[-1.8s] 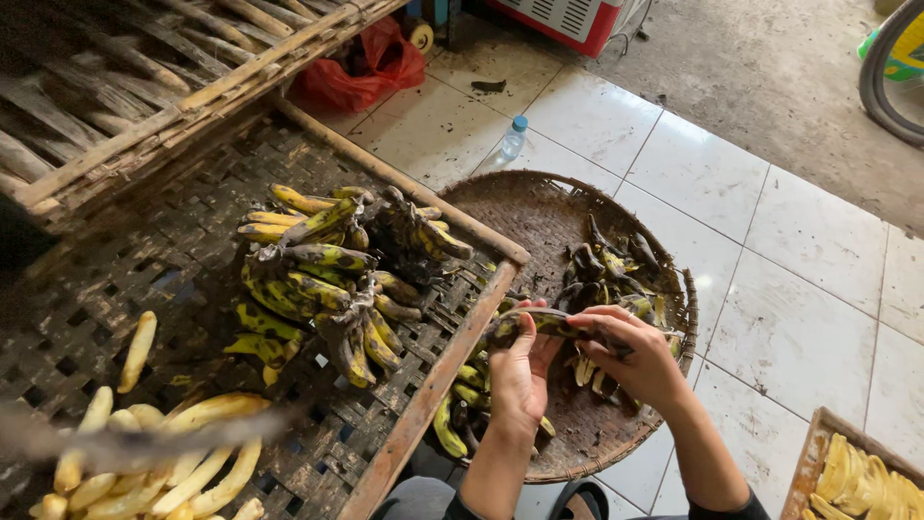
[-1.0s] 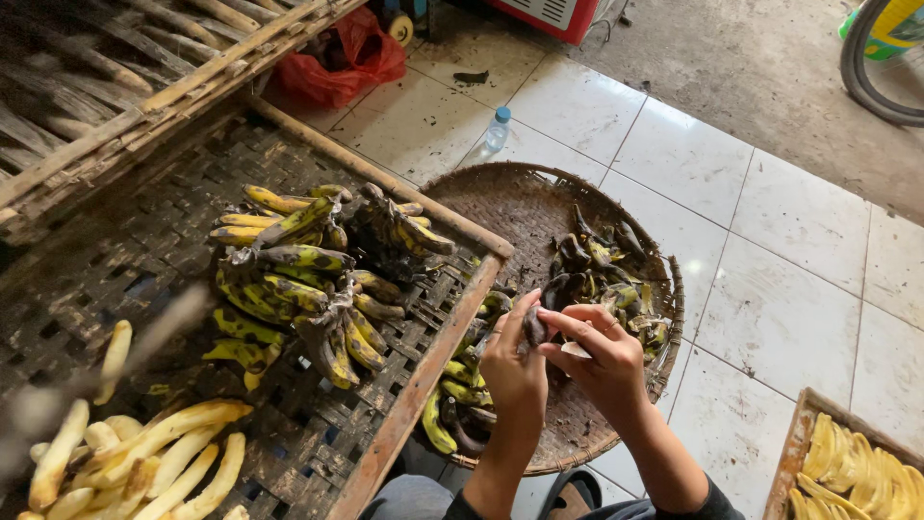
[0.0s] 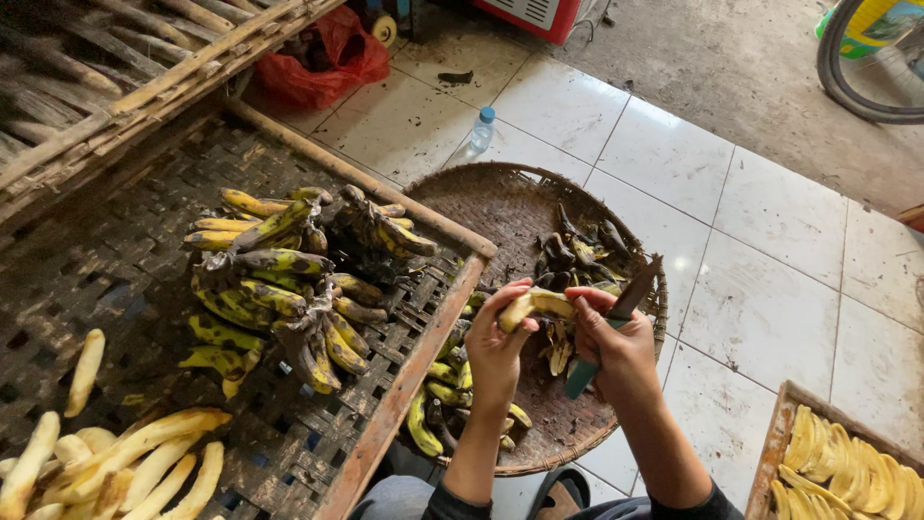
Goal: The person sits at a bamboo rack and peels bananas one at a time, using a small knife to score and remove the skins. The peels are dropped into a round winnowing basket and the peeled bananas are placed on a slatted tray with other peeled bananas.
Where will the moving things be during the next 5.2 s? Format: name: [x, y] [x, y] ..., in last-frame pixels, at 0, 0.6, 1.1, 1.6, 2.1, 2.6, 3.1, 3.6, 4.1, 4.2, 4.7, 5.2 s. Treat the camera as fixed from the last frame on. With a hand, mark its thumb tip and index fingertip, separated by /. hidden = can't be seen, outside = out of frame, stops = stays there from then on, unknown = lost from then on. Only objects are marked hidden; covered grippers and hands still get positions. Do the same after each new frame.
small knife with teal handle: [616, 321] [688, 308] [570, 317] [568, 311] [625, 299] [582, 309] [577, 306] [610, 300] [502, 386] [513, 405] [591, 330] [578, 322]
dark banana with orange flesh: [531, 305] [446, 285] [526, 311] [525, 333] [586, 288] [549, 313] [521, 310] [453, 324] [116, 411] [132, 409] stops
dark-skinned banana: hidden hidden hidden hidden hidden hidden hidden hidden hidden [492, 421] [544, 328] [539, 316]
left hand: [541, 320]/[524, 289] [422, 305]/[398, 276] [528, 314]/[518, 285] [494, 305]/[506, 299] [561, 336]/[559, 304] [543, 334]/[542, 319] [538, 319]/[519, 301] [442, 316]/[436, 303] [208, 378]/[145, 392] [326, 328]/[304, 314] [556, 347]/[551, 324] [533, 328]/[520, 304]
right hand: [581, 307]/[569, 295] [651, 289]/[638, 282] [540, 308]/[544, 292] [544, 301]/[530, 307] [619, 268]/[609, 278] [572, 287]/[556, 294] [549, 300]/[544, 302] [604, 278]/[589, 290] [493, 417]/[494, 389] [490, 415]/[492, 394] [557, 318]/[554, 308] [566, 323]/[560, 304]

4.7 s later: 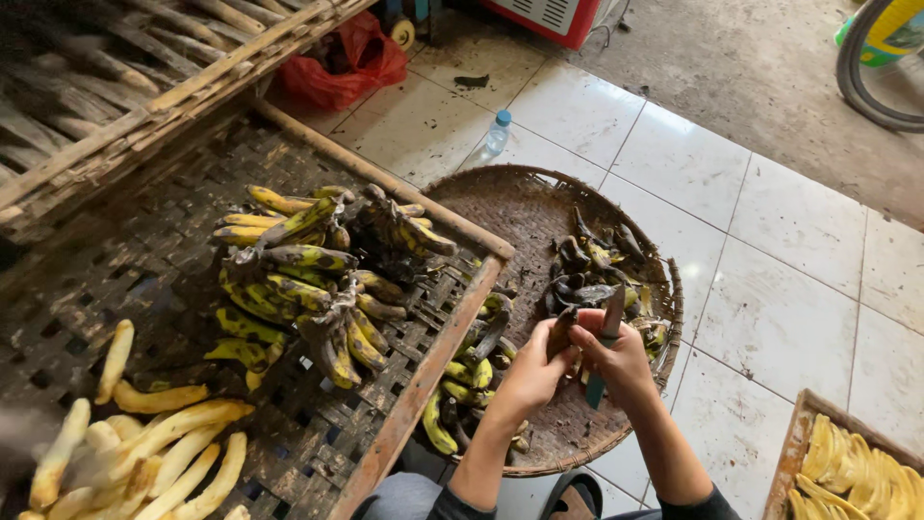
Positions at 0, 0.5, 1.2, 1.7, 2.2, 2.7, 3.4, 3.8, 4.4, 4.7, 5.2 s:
small knife with teal handle: [608, 335] [595, 326] [577, 314] [598, 354] [605, 325] [602, 336] [572, 331] [580, 321] [593, 389] [598, 418] [586, 460]
dark-skinned banana: [560, 332] [558, 319] [559, 322] [499, 304] [555, 316] [540, 317] [532, 323] [541, 322] [266, 340] [199, 408] [199, 408]
left hand: [572, 351]/[566, 328] [551, 331]/[539, 306] [543, 337]/[547, 309] [520, 310]/[508, 287] [557, 328]/[550, 301] [551, 324]/[536, 298] [516, 314]/[533, 303] [553, 318]/[533, 302] [281, 328]/[238, 325] [322, 326]/[259, 324] [473, 299]/[463, 280]
right hand: [573, 322]/[570, 312] [584, 326]/[578, 308] [591, 312]/[572, 313] [600, 310]/[580, 340] [561, 317]/[566, 297] [589, 312]/[576, 317] [551, 319]/[552, 315] [562, 314]/[557, 317] [515, 397]/[525, 380] [513, 418]/[519, 409] [507, 442]/[511, 420]

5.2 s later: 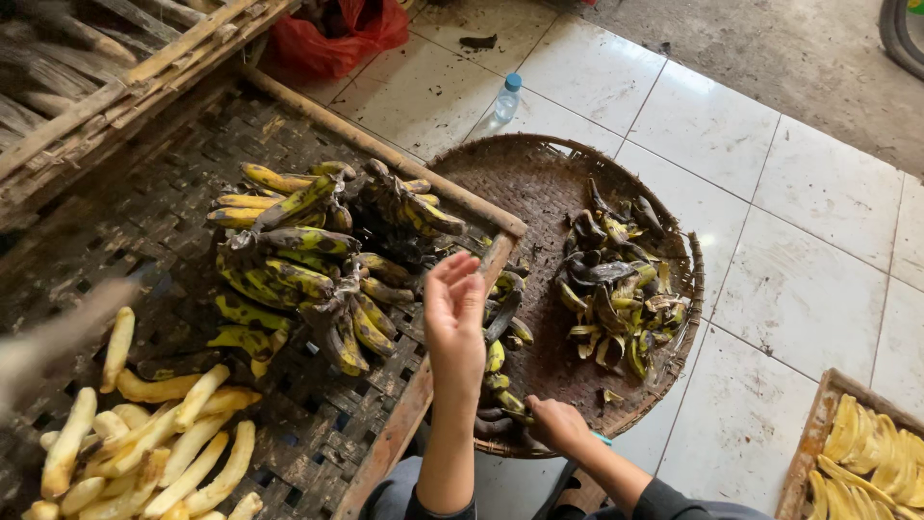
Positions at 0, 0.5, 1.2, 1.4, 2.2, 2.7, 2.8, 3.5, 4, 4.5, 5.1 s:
small knife with teal handle: [598, 438] [610, 315] [566, 331] [566, 334] [605, 305] [570, 315] [573, 311] [542, 327] [524, 336] [553, 335] [594, 332]
small yellow-green banana: [514, 406] [549, 312] [559, 313] [557, 315] [507, 283] [531, 310] [530, 318] [333, 321] [256, 379] stops
yellow-green banana: hidden hidden hidden hidden hidden hidden hidden hidden hidden [504, 309] [549, 318]
left hand: [481, 279]/[470, 258] [553, 297]/[541, 294] [563, 323]/[552, 306] [574, 330]/[555, 314] [500, 291]/[488, 263] [504, 300]/[523, 283] [505, 297]/[522, 286] [320, 321]/[301, 307] [444, 295]/[422, 281] [506, 306]/[487, 296] [560, 312]/[541, 295]
right hand: [517, 419]/[521, 397] [584, 328]/[581, 300] [579, 331]/[578, 298] [578, 333]/[577, 303] [586, 309]/[596, 323] [552, 303]/[551, 303] [551, 303]/[549, 305] [591, 287]/[593, 281] [520, 342]/[504, 327] [586, 315]/[585, 280] [603, 287]/[587, 303]

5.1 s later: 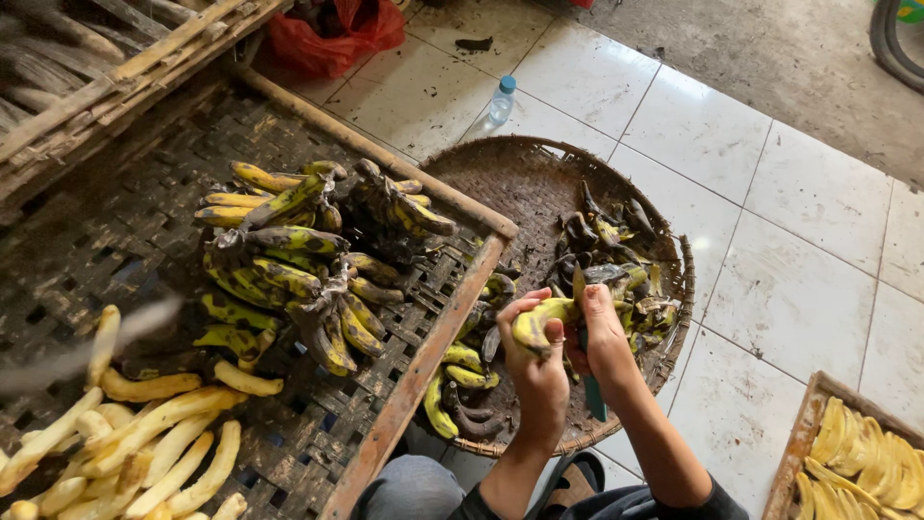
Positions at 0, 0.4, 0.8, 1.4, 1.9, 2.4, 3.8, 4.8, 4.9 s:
small knife with teal handle: [585, 335] [564, 304] [549, 367] [678, 267] [577, 312] [593, 317] [440, 358] [554, 377] [569, 380]
yellow-green banana: [540, 321] [520, 301] [509, 303] [570, 320] [532, 289] [546, 307] [65, 366] [54, 347] [54, 347]
left hand: [550, 315]/[531, 298] [508, 293]/[518, 279] [488, 291]/[500, 284] [562, 322]/[583, 322] [524, 299]/[543, 296] [518, 291]/[529, 278] [207, 367]/[167, 357] [513, 295]/[512, 285] [504, 294]/[487, 278]
right hand: [594, 290]/[578, 306] [586, 311]/[580, 317] [529, 364]/[534, 327] [658, 257]/[661, 252] [546, 309]/[553, 300] [574, 299]/[560, 306] [451, 360]/[459, 345] [473, 344]/[470, 329] [512, 333]/[523, 334]

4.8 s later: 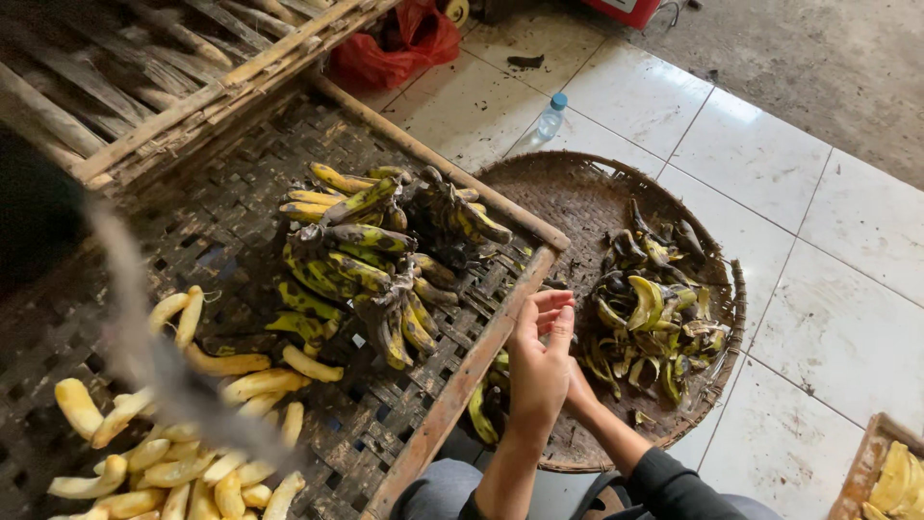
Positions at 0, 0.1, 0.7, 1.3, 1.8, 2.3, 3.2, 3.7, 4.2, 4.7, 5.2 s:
small knife with teal handle: [595, 395] [610, 399] hidden hidden hidden [604, 347] [597, 353] [610, 348] [622, 334] [635, 319] [684, 319]
spotted yellow-green banana: hidden [565, 342] [567, 295] [569, 306] [548, 306] [579, 312] [563, 326] [569, 333] [584, 335] [601, 324] [566, 307]
left hand: [566, 309]/[565, 298] [554, 308]/[537, 290] [580, 306]/[568, 287] [566, 304]/[553, 293] [538, 296]/[527, 282] [574, 307]/[570, 292] [535, 303]/[553, 305] [557, 310]/[547, 291] [592, 315]/[596, 299] [583, 309]/[572, 281] [582, 300]/[569, 289]
right hand: [516, 355]/[513, 340] [554, 348]/[565, 350] [651, 322]/[648, 296] [621, 319]/[606, 305] [590, 338]/[589, 334] [604, 340]/[599, 337] [572, 366]/[582, 330] [609, 331]/[612, 323] [665, 284]/[662, 288] [614, 308]/[601, 310] [674, 285]/[652, 290]

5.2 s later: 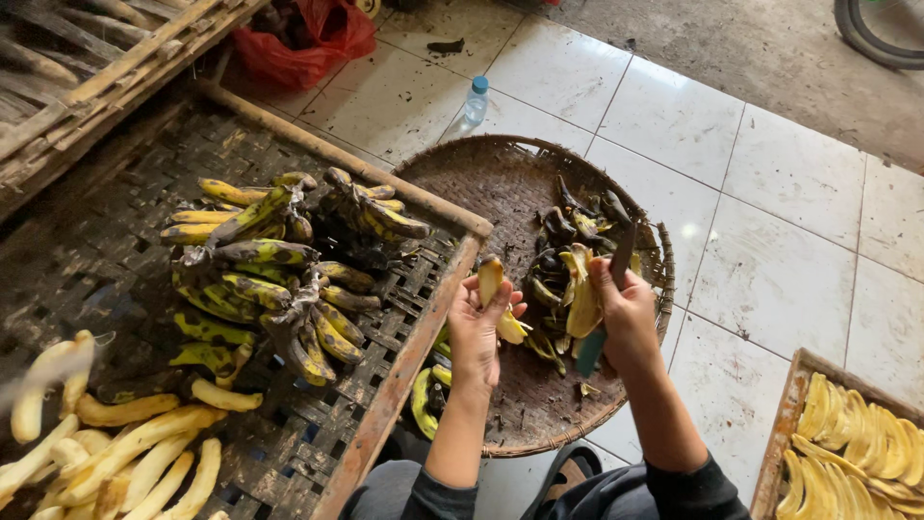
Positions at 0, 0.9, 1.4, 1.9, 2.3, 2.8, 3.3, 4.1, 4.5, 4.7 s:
small knife with teal handle: [609, 292] [580, 314] [528, 340] [570, 300] [554, 295] [573, 315] [590, 333] [544, 312] [532, 318] [526, 315]
spotted yellow-green banana: [495, 296] [502, 300] [155, 394] [89, 372] stops
blackened banana: hidden hidden [482, 338] [529, 299] [536, 288] [540, 293] [492, 291] stops
left hand: [510, 287]/[501, 277] [491, 292]/[508, 283] [196, 373]/[136, 397] [541, 310]/[512, 273] [534, 309]/[524, 280] [532, 315]/[528, 292] [504, 292]/[495, 263] [490, 286]/[502, 268] stops
right hand: [596, 260]/[578, 268] [551, 300]/[552, 283] [499, 328]/[470, 307] [532, 302]/[526, 281] [567, 298]/[567, 267] [555, 279]/[564, 285] [583, 276]/[568, 304] [524, 292]/[524, 286] [520, 302]/[519, 292] [518, 301]/[517, 293]

